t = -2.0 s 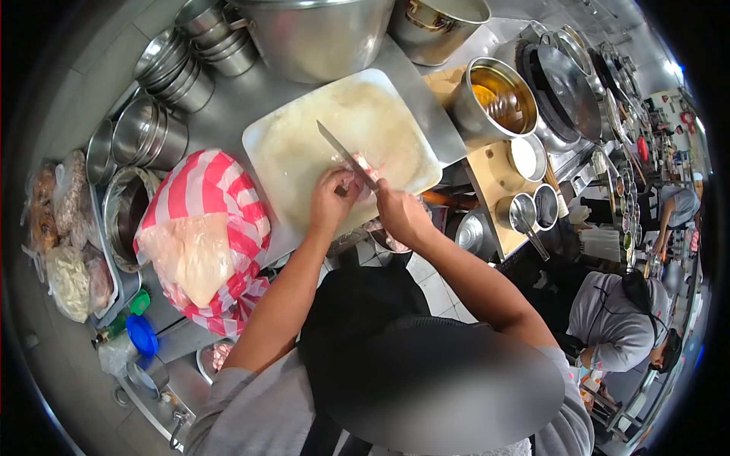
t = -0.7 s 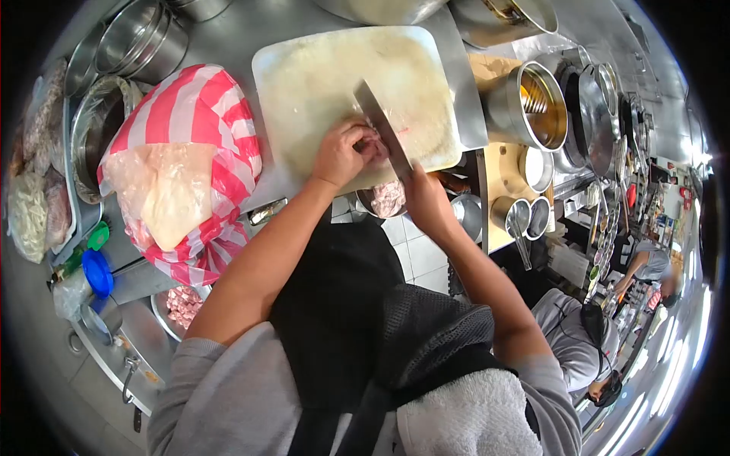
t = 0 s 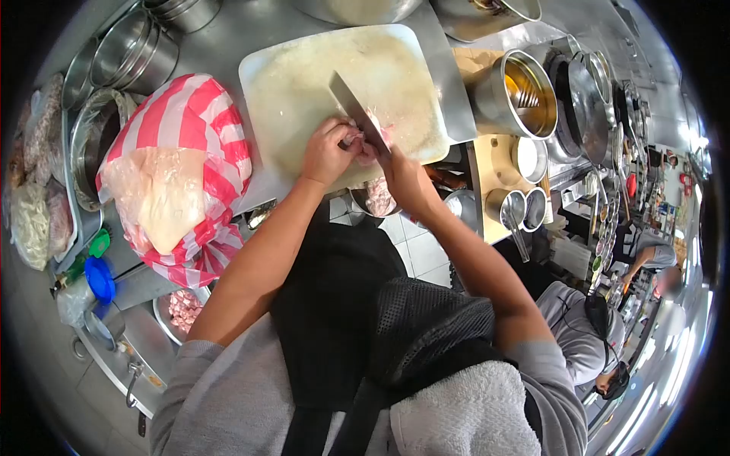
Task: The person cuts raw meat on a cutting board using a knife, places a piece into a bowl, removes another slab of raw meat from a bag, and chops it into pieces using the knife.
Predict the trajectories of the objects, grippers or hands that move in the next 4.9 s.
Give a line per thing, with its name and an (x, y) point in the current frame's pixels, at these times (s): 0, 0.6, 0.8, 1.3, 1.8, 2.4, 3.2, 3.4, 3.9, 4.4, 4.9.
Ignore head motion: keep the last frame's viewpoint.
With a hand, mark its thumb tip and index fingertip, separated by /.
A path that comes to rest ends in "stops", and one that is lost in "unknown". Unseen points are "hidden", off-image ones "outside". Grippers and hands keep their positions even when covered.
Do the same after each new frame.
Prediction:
steel cleaver: (359, 114) (379, 131) (349, 99) (383, 120) (407, 163) (404, 183) (378, 172) (408, 153) (435, 156) (430, 165) (409, 161)
small raw pork piece: (368, 142) (370, 141) (358, 118) (352, 134) (357, 153) (349, 160) (337, 179) (317, 190) (370, 147) (364, 144) (363, 149)
left hand: (361, 137)/(357, 131) (354, 137)/(354, 131) (354, 135)/(353, 131) (360, 142)/(351, 127) (357, 184)/(352, 174) (339, 188)/(338, 181) (334, 195)/(334, 191) (321, 197)/(322, 194) (360, 183)/(376, 161) (368, 159)/(357, 133) (362, 160)/(358, 149)
right hand: (386, 159)/(391, 150) (399, 169)/(405, 164) (381, 144)/(387, 137) (412, 150)/(417, 153) (437, 209)/(440, 203) (435, 216)/(439, 208) (414, 202)/(419, 193) (436, 187)/(440, 182) (452, 198)/(452, 196) (454, 204)/(456, 172) (441, 202)/(436, 165)

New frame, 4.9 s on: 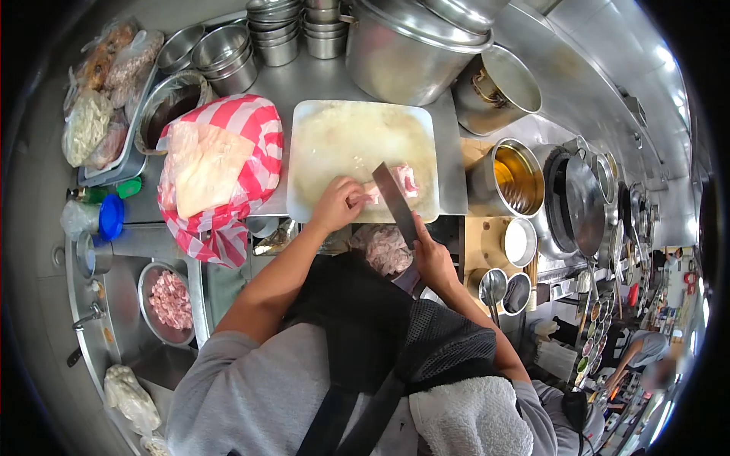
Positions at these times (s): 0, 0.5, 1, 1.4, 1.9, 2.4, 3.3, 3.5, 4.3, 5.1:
steel cleaver: (396, 204) (389, 199) (378, 197) (349, 156) (370, 185) (408, 221) (437, 225) (439, 217) (436, 237) (398, 184)
small raw pork piece: (366, 195) (361, 192) (361, 194) (358, 195) (367, 200) (378, 191) (81, 322) (159, 312) hidden hidden
small raw pork strip: (405, 181) (405, 181) (405, 181) (405, 181) (405, 181) (405, 181) (405, 181) (405, 181) (408, 185) (369, 187)
left hand: (362, 200)/(361, 190) (359, 196)/(355, 180) (363, 193)/(361, 188) (361, 192)/(359, 182) (357, 197)/(352, 196) (347, 163)/(343, 159) (77, 312)/(68, 314) (170, 311)/(156, 301) (401, 178)/(421, 174) (364, 192)/(361, 179)
right hand: (416, 244)/(416, 211) (412, 240)/(411, 205) (401, 235)/(399, 201) (379, 196)/(367, 160) (393, 219)/(392, 186) (423, 257)/(430, 227) (443, 254)/(451, 228) (442, 249)/(449, 222) (437, 274)/(453, 245) (412, 222)/(420, 187)

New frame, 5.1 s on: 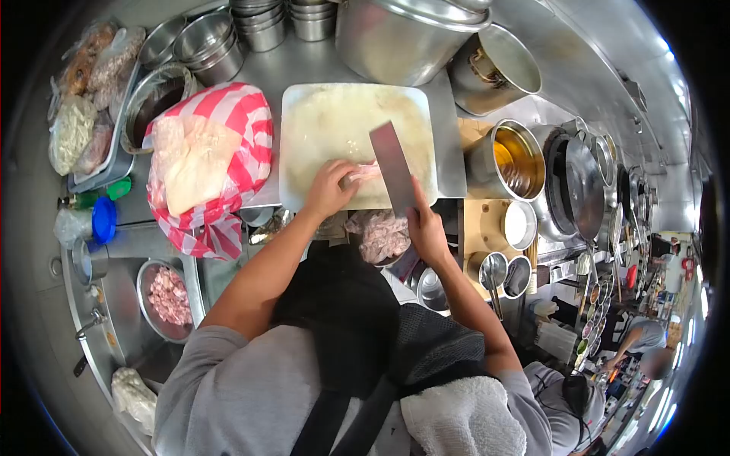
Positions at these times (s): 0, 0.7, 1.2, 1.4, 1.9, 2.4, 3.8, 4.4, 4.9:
steel cleaver: (395, 170) (384, 193) (351, 137) (365, 159) (371, 175) (432, 219) (425, 219) (365, 212) (360, 212)
small raw pork strip: (364, 172) (358, 178) (354, 174) (357, 174) (354, 178) (374, 164) (162, 293) hidden hidden
left hand: (359, 178)/(355, 165) (358, 177)/(355, 168) (357, 173)/(355, 164) (359, 174)/(355, 165) (355, 182)/(352, 174) (379, 171)/(374, 153) (156, 287)/(147, 284) (188, 154)/(183, 140) (169, 169)/(153, 156)
right hand: (410, 209)/(417, 173) (403, 229)/(405, 192) (371, 172)/(370, 139) (382, 196)/(382, 161) (386, 215)/(388, 179) (435, 256)/(452, 225) (433, 247)/(441, 217) (373, 241)/(384, 207) (366, 242)/(379, 210)

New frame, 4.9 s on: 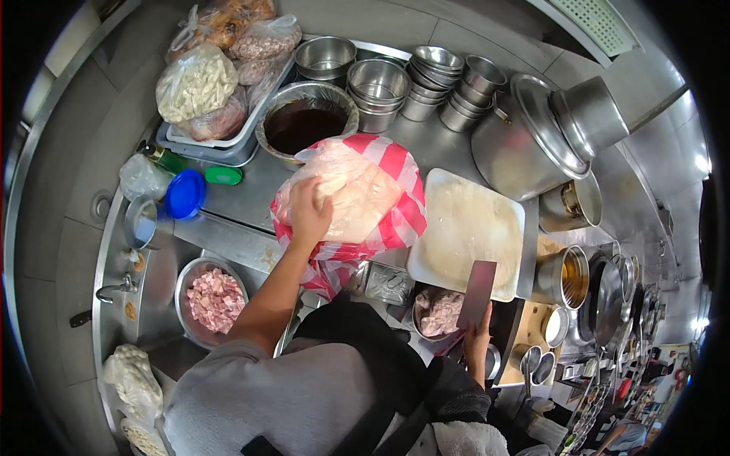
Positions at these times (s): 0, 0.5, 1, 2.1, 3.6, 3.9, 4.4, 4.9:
large slab of pork ribs: (348, 198) (346, 199) (364, 198) (356, 208) (368, 222) (370, 219) (341, 228) (342, 232)
red and white striped plastic bag: (349, 210) (349, 210) (349, 210) (349, 210) (349, 210) (349, 210) (365, 211) (377, 224)
left hand: (329, 197)/(319, 176) (326, 239)/(309, 198) (365, 218)/(346, 183) (359, 193)/(344, 173) (387, 191)/(382, 178) (398, 198)/(391, 167) (351, 192)/(341, 175) (347, 227)/(333, 206)

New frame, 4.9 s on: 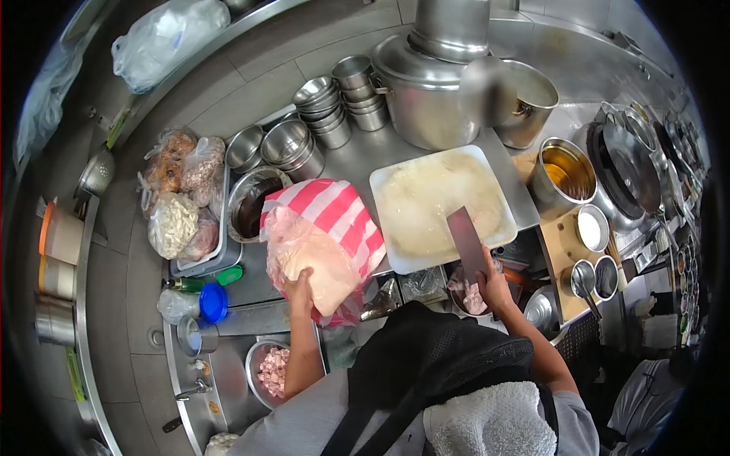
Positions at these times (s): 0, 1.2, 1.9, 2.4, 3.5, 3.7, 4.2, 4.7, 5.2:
steel cleaver: (468, 245) (469, 245) (492, 267) (487, 271) (513, 297) (513, 295) (517, 303) (502, 302) (513, 304)
large slab of pork ribs: (322, 269) (378, 210) (403, 213) (392, 212) (418, 226) (415, 223) (412, 225) (412, 222) (414, 218)
left hand: (312, 265)/(299, 255) (380, 195)/(375, 190) (371, 222)/(345, 210) (369, 232)/(363, 222) (382, 239)/(402, 255) (386, 239)/(405, 254) (377, 235)/(396, 250) (385, 236)/(400, 251) (389, 241)/(400, 256)
right hand: (479, 272)/(487, 240) (481, 270)/(488, 239) (497, 292)/(509, 270) (495, 296)/(499, 292) (521, 326)/(523, 317) (524, 325)/(527, 315) (522, 335)/(526, 326) (509, 335)/(514, 324) (517, 333)/(520, 324)

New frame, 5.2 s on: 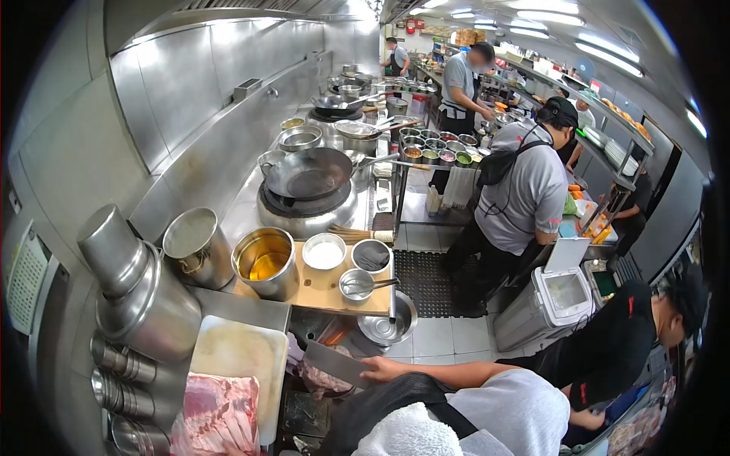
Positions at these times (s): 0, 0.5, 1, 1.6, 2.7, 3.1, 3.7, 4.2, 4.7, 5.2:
steel cleaver: (339, 365) (333, 352) (332, 336) (308, 326) (228, 372) stops
large slab of pork ribs: (221, 414) (223, 410) (232, 403) (231, 386) stops
red and white striped plastic bag: (179, 438) (179, 438) (179, 438) (179, 438) outside outside outside outside outside outside
left hand: (223, 444)/(242, 442) (229, 449)/(245, 447) (228, 431)/(236, 423) (263, 418)/(264, 418) outside outside outside outside outside outside
right hand: (361, 374)/(357, 366) (357, 359)/(353, 351) (353, 340)/(353, 337) (326, 336)/(328, 335) (299, 382)/(287, 376) (409, 376)/(404, 371) unknown

